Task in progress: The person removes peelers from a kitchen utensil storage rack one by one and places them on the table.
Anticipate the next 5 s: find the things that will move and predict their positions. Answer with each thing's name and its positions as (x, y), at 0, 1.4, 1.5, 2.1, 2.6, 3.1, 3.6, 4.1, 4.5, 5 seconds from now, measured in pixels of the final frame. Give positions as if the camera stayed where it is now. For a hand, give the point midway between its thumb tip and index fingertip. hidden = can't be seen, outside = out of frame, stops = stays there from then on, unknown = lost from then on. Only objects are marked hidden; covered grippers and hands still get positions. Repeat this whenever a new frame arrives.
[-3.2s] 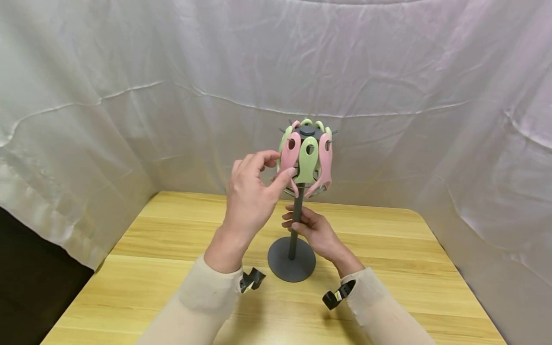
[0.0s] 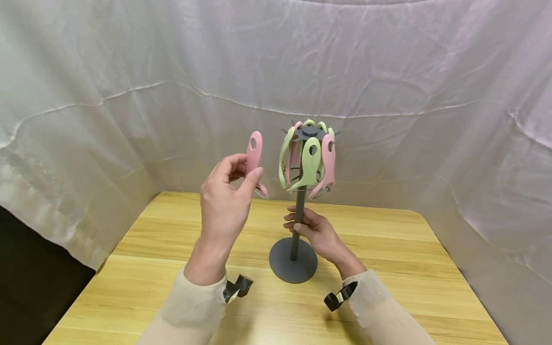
pink peeler: (254, 163) (249, 231) (249, 233) (251, 241) (252, 242) stops
left hand: (258, 164) (248, 230) (249, 232) (251, 239) (251, 241) (254, 243) stops

